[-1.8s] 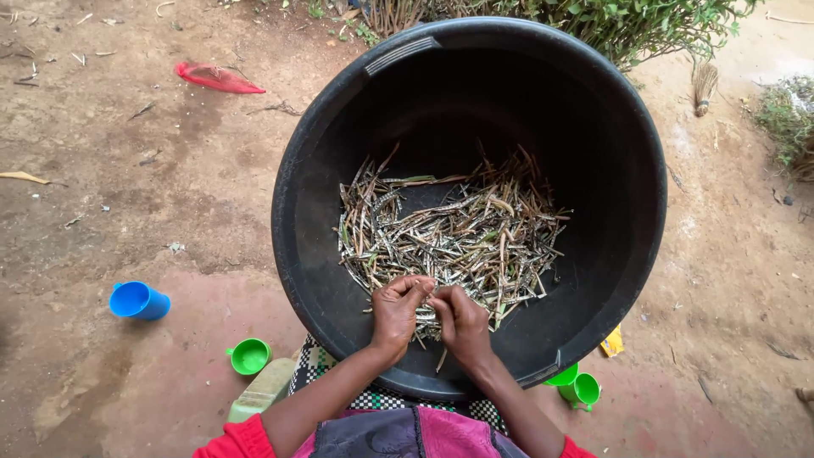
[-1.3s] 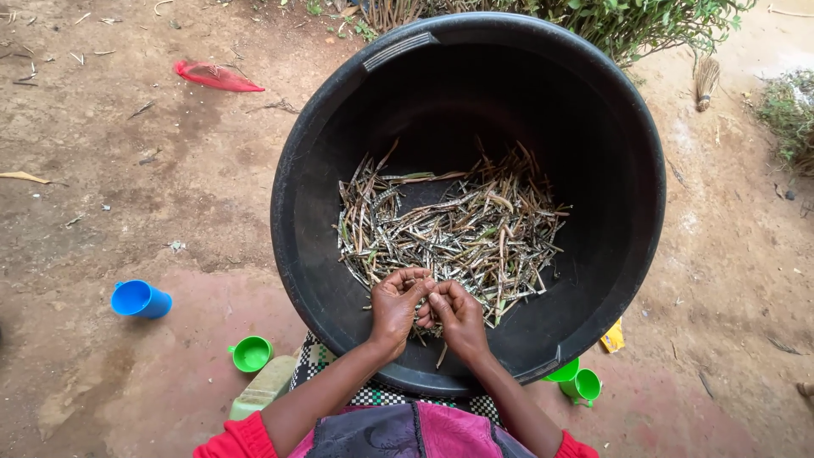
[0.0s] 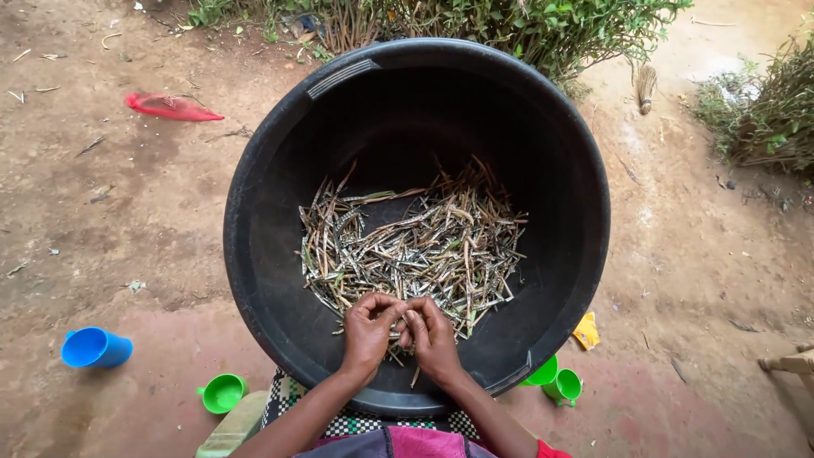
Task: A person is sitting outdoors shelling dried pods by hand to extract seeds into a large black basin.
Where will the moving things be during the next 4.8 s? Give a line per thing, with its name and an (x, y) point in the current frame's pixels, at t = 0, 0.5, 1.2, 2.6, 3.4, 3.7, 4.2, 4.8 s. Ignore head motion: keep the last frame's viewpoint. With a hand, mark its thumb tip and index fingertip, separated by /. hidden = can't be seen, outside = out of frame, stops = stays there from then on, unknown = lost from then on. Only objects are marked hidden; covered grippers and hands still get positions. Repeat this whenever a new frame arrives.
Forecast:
left hand: (401, 304)/(401, 309) (395, 298)/(400, 295) (409, 302)/(407, 294) (403, 304)/(404, 309) (384, 300)/(384, 299) (393, 307)/(395, 298) (405, 303)/(409, 303) (411, 312)/(413, 315)
right hand: (407, 312)/(402, 314) (406, 320)/(405, 325) (439, 294)/(444, 295) (411, 311)/(406, 330) (406, 315)/(403, 309) (391, 269)/(394, 262) (398, 298)/(391, 293) (408, 301)/(404, 303)

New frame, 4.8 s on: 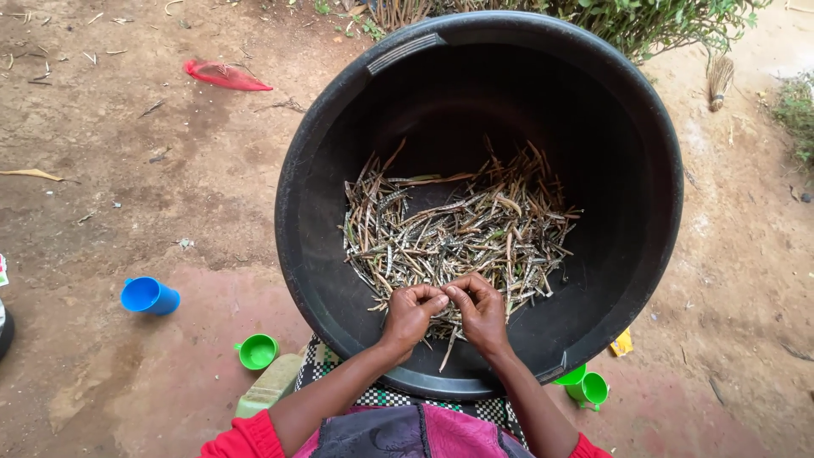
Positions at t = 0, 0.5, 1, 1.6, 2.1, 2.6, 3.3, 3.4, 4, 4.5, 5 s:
dried seed pod: hidden hidden hidden hidden (442, 280) (442, 291) (446, 297) (443, 294) (444, 292) (433, 284) hidden
left hand: (448, 297)/(449, 300) (427, 282)/(429, 267) (426, 268)/(426, 269) (413, 286)/(416, 269) (441, 278)/(437, 274) (440, 288)/(442, 286) (444, 297)/(446, 288) (439, 296)/(443, 285) (439, 292)/(442, 285) (428, 285)/(431, 278) (407, 289)/(423, 268)
right hand: (447, 285)/(443, 286) (406, 199)/(398, 197) (439, 274)/(440, 278) (449, 241)/(447, 237) (446, 282)/(445, 282) (443, 295)/(440, 307) (448, 297)/(444, 311) (447, 295)/(443, 309) (444, 299)/(445, 312) (433, 308)/(433, 304) (444, 271)/(434, 275)

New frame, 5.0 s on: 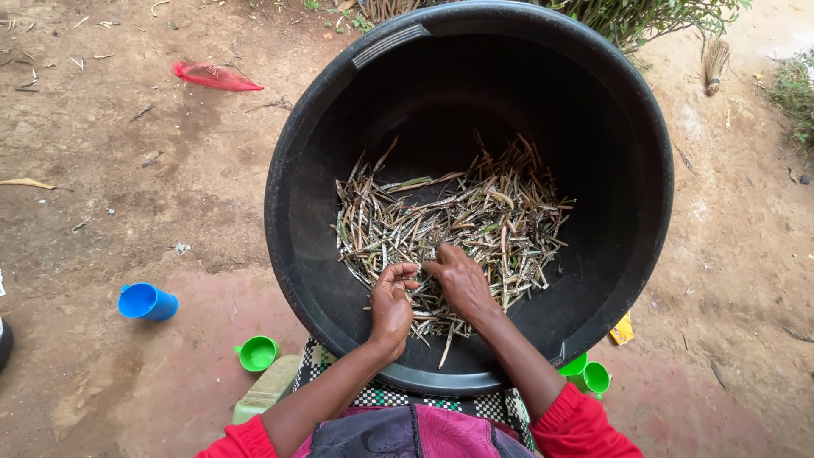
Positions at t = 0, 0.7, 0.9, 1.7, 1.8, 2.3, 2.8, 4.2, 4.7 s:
left hand: (400, 290)/(416, 268) (412, 280)/(416, 269) (409, 291)/(411, 268) (424, 273)/(417, 269) (427, 271)/(427, 272) (411, 281)/(414, 268) (416, 277)/(418, 273) (431, 283)/(431, 272) (426, 284)/(433, 275)
right hand: (438, 270)/(428, 273) (494, 266)/(489, 268) (519, 256)/(515, 257) (444, 270)/(441, 270) (431, 290)/(429, 286) (459, 229)/(463, 232) (467, 266)/(461, 267) (433, 291)/(424, 307) (433, 293)/(427, 300)

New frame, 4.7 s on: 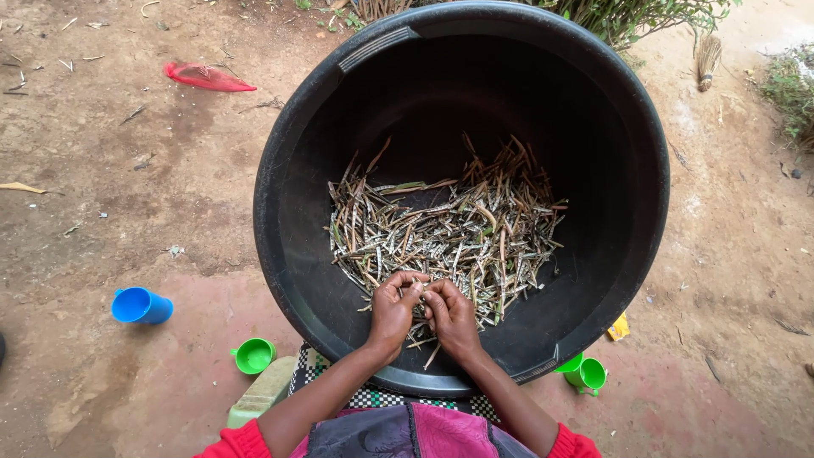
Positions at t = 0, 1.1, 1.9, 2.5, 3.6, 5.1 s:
left hand: (421, 282)/(428, 272) (429, 286)/(425, 295) (413, 274)/(407, 287) (442, 295)/(433, 297) (421, 290)/(419, 284) (420, 274)/(414, 277)
right hand: (428, 291)/(423, 297) (427, 308)/(421, 309) (469, 293)/(473, 294) (441, 307)/(441, 318) (440, 298)/(430, 248) (469, 210)/(461, 221)

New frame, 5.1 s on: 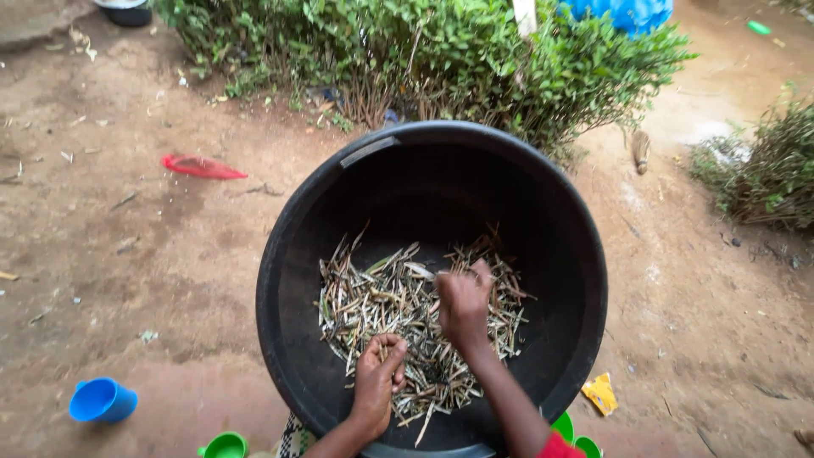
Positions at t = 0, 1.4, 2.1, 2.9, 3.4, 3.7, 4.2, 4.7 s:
left hand: (405, 343)/(399, 345) (389, 340)/(394, 342) (384, 339)/(394, 349) (400, 343)/(398, 344) (399, 347)/(396, 346) (400, 345)/(395, 346) (380, 343)/(388, 341) (388, 341)/(391, 350)
right hand: (447, 280)/(440, 290) (432, 339)/(410, 323) (430, 330)/(439, 303) (421, 355)/(420, 347) (413, 368)/(414, 366) (407, 372)/(411, 367) (438, 339)/(437, 335) (488, 315)/(484, 309)

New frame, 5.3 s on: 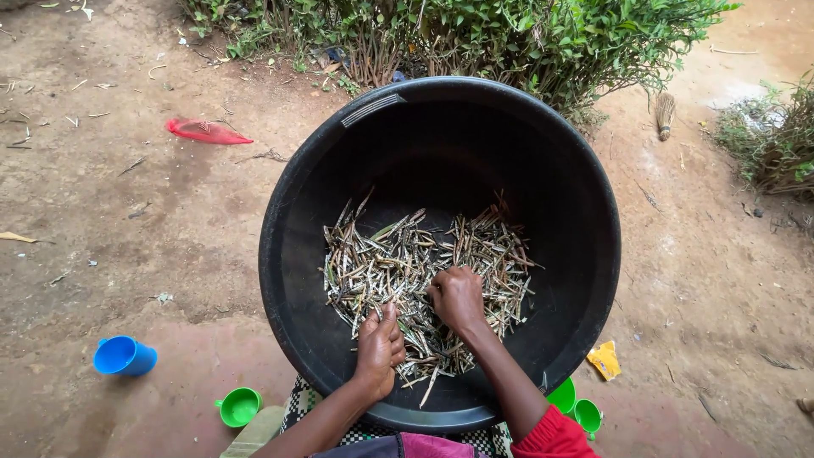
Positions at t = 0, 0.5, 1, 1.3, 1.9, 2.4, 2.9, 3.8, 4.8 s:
small bunch of dried pods: (380, 314) (384, 312) (401, 321) (391, 318) (401, 326) (405, 324) (408, 326) (396, 322) (407, 325)
left hand: (391, 305)/(396, 316) (398, 308)/(398, 315) (422, 320)/(416, 323) (410, 312)/(396, 314) (416, 320)/(410, 321) (422, 321)/(421, 316) (426, 322)/(418, 323) (414, 317)/(410, 321) (425, 324)/(420, 329)
right hand: (429, 287)/(434, 290) (449, 275)/(449, 280) (437, 315)/(445, 311) (434, 321)/(442, 324) (419, 333)/(421, 339) (426, 328)/(421, 342) (430, 324)/(426, 339) (419, 335)/(419, 330) (430, 331)/(429, 324)

